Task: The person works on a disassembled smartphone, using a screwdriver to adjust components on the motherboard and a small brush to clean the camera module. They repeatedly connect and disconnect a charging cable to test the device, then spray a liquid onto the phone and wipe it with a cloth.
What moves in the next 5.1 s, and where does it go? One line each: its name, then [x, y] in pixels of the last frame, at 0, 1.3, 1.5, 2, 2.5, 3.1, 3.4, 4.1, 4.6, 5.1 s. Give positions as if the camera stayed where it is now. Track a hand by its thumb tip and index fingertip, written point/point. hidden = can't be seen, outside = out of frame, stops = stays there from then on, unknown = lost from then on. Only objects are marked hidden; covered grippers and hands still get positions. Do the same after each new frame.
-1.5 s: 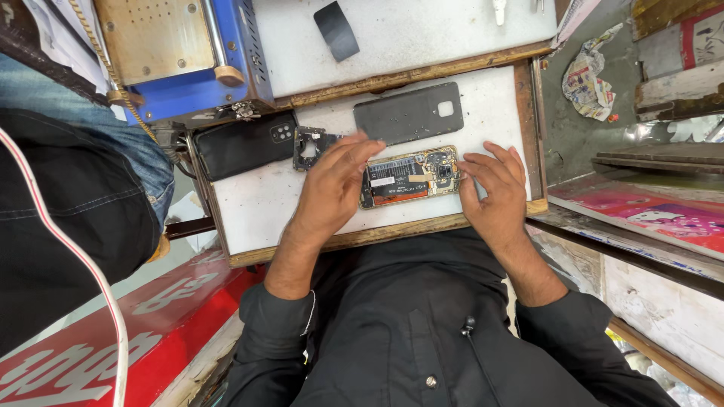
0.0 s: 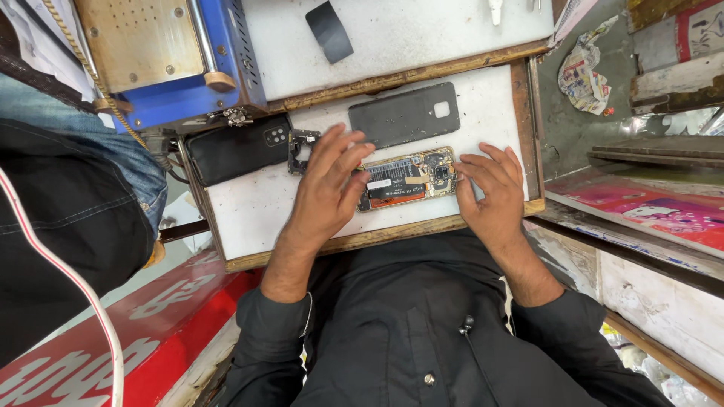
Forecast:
red screwdriver: hidden [359, 113] [334, 138] [343, 201] [354, 206] [368, 215] [366, 215] [374, 215] [335, 204] [346, 208]
left hand: [360, 176]/[365, 151] [371, 118]/[341, 84] [349, 144]/[309, 111] [358, 207]/[315, 178] [368, 212]/[330, 182] [384, 219]/[356, 198] [381, 218]/[350, 199] [395, 214]/[362, 201] [355, 200]/[319, 190] [363, 203]/[334, 199]
right hand: [464, 179]/[457, 166] [467, 178]/[461, 165] [467, 177]/[461, 164] [402, 217]/[401, 192] [398, 216]/[398, 211] [399, 217]/[400, 210] [399, 218]/[401, 210] [399, 215]/[402, 206] [397, 213]/[397, 194] [399, 209]/[398, 196]

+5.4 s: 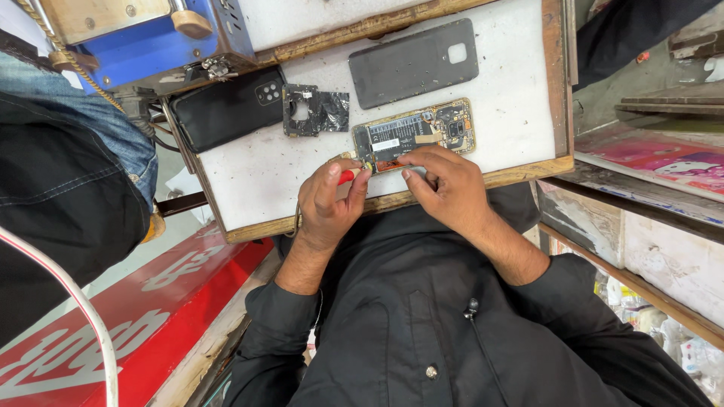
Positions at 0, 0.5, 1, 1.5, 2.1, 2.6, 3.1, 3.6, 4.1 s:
red screwdriver: [348, 175] [372, 172] hidden hidden hidden hidden hidden hidden [270, 141]
left hand: [368, 170]/[335, 165] [370, 186]/[396, 169] [370, 178]/[378, 157] [380, 183]/[379, 161] [377, 182]/[401, 167] [368, 184]/[396, 164] [376, 189]/[401, 176] [373, 186]/[399, 167] [291, 130]/[280, 134]
right hand: [407, 174]/[403, 159] [522, 149]/[512, 148] [532, 99]/[526, 96] [511, 101]/[505, 99] [507, 107]/[502, 105] [508, 108]/[502, 105] [508, 107]/[503, 104] [513, 106]/[507, 102] [633, 102]/[632, 95]

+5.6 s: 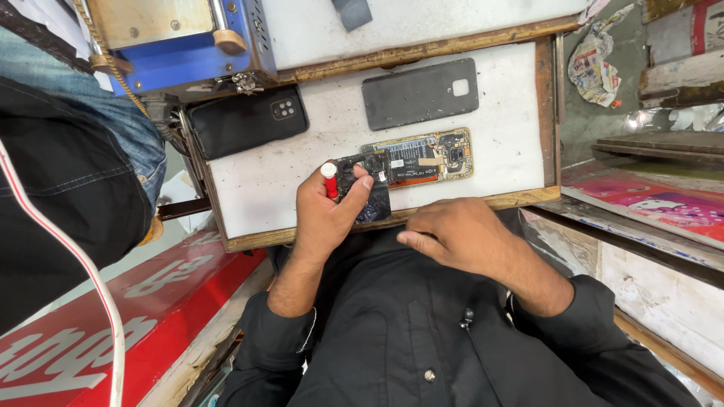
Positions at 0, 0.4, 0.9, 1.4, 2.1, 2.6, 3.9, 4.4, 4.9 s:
red screwdriver: [331, 185] [349, 200] [356, 206] [352, 191] [366, 193] [373, 192] [361, 188] [371, 187] [377, 185]
black motherboard cover: [364, 189] [383, 206] [389, 212] [378, 179] [387, 182] [392, 183] [380, 180] [391, 178] [393, 178]
left hand: [367, 179]/[362, 177] [384, 204]/[386, 191] [387, 213]/[394, 201] [384, 188]/[388, 186] [395, 195]/[400, 193] [401, 196]/[405, 192] [389, 189]/[394, 191] [397, 192]/[403, 188] [401, 193]/[406, 193]
right hand: [405, 235]/[410, 226] [412, 182]/[400, 171] [413, 191]/[404, 194] [411, 183]/[402, 177] [416, 181]/[408, 182] [423, 179]/[415, 182] [418, 187]/[405, 181] [421, 173]/[414, 189] [419, 173]/[417, 193]

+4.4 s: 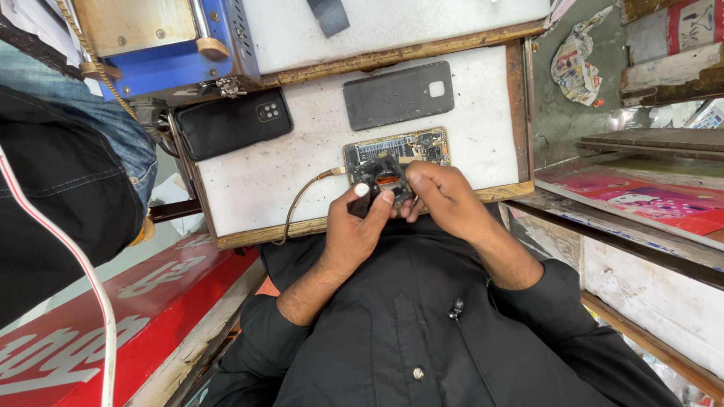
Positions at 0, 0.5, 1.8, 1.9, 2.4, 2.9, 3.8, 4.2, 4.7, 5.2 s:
right hand: [410, 178]/[404, 193] [409, 177]/[407, 197] [409, 174]/[414, 192] [409, 184]/[412, 194] [405, 176]/[408, 191] [406, 172]/[400, 190] [408, 187]/[409, 191] [407, 175]/[407, 189] [412, 169]/[399, 176] [410, 168]/[408, 179]

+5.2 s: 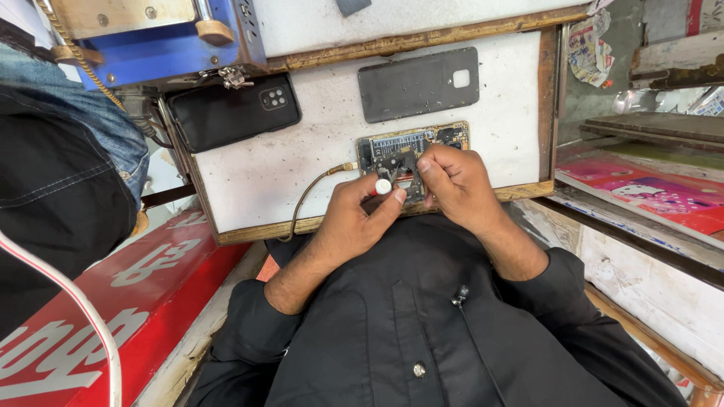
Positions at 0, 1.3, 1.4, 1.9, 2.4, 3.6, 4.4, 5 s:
red screwdriver: [379, 189] [339, 185] [341, 190] [373, 212] [378, 216] [325, 190] [351, 202] [256, 133]
black motherboard cover: [399, 179] [382, 175] [374, 186] [393, 197] [390, 193] [368, 181] [376, 175] [287, 128]
left hand: [401, 194]/[402, 188] [377, 182]/[375, 175] [380, 187]/[376, 170] [369, 197]/[381, 173] [381, 194]/[381, 170] [367, 181]/[372, 183] [376, 175]/[368, 168] [281, 129]/[264, 117]
right hand: [421, 167]/[419, 178] [420, 177]/[417, 166] [412, 185]/[408, 173] [408, 171]/[410, 164] [405, 168]/[408, 164] [414, 192]/[407, 173] [404, 174]/[407, 171] [469, 156]/[470, 138]

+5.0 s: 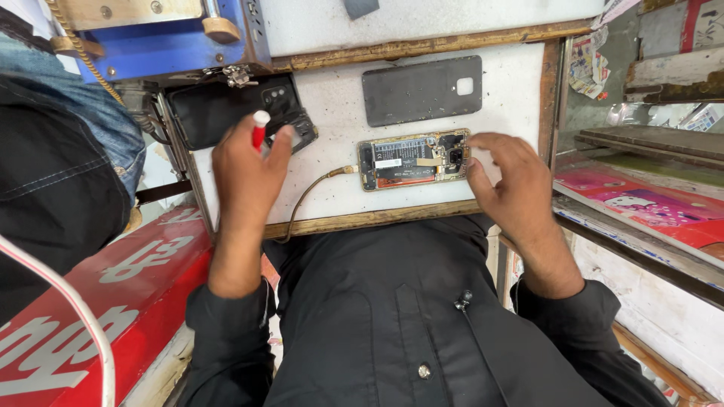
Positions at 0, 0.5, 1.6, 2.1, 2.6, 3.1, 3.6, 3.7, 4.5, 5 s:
disassembled smartphone: [415, 159] [413, 160] [400, 120] [403, 122] [400, 120] [402, 123] [403, 125] stops
red screwdriver: [258, 133] [387, 180] hidden hidden hidden hidden hidden hidden hidden hidden
gold charging cable: [308, 191] [308, 191] [373, 217] [374, 218] [371, 214] [374, 217] [374, 219] stops
left hand: [283, 129]/[266, 117] [391, 201]/[391, 153] [345, 132]/[396, 143] [344, 131]/[401, 146] [335, 126]/[397, 139] [340, 130]/[399, 145] [344, 136]/[401, 150] [343, 136]/[401, 150] [346, 140]/[399, 148] [351, 144]/[400, 154]
right hand: [471, 161]/[472, 142] [468, 163]/[467, 135] [421, 171]/[426, 125] [422, 175]/[427, 127] stops

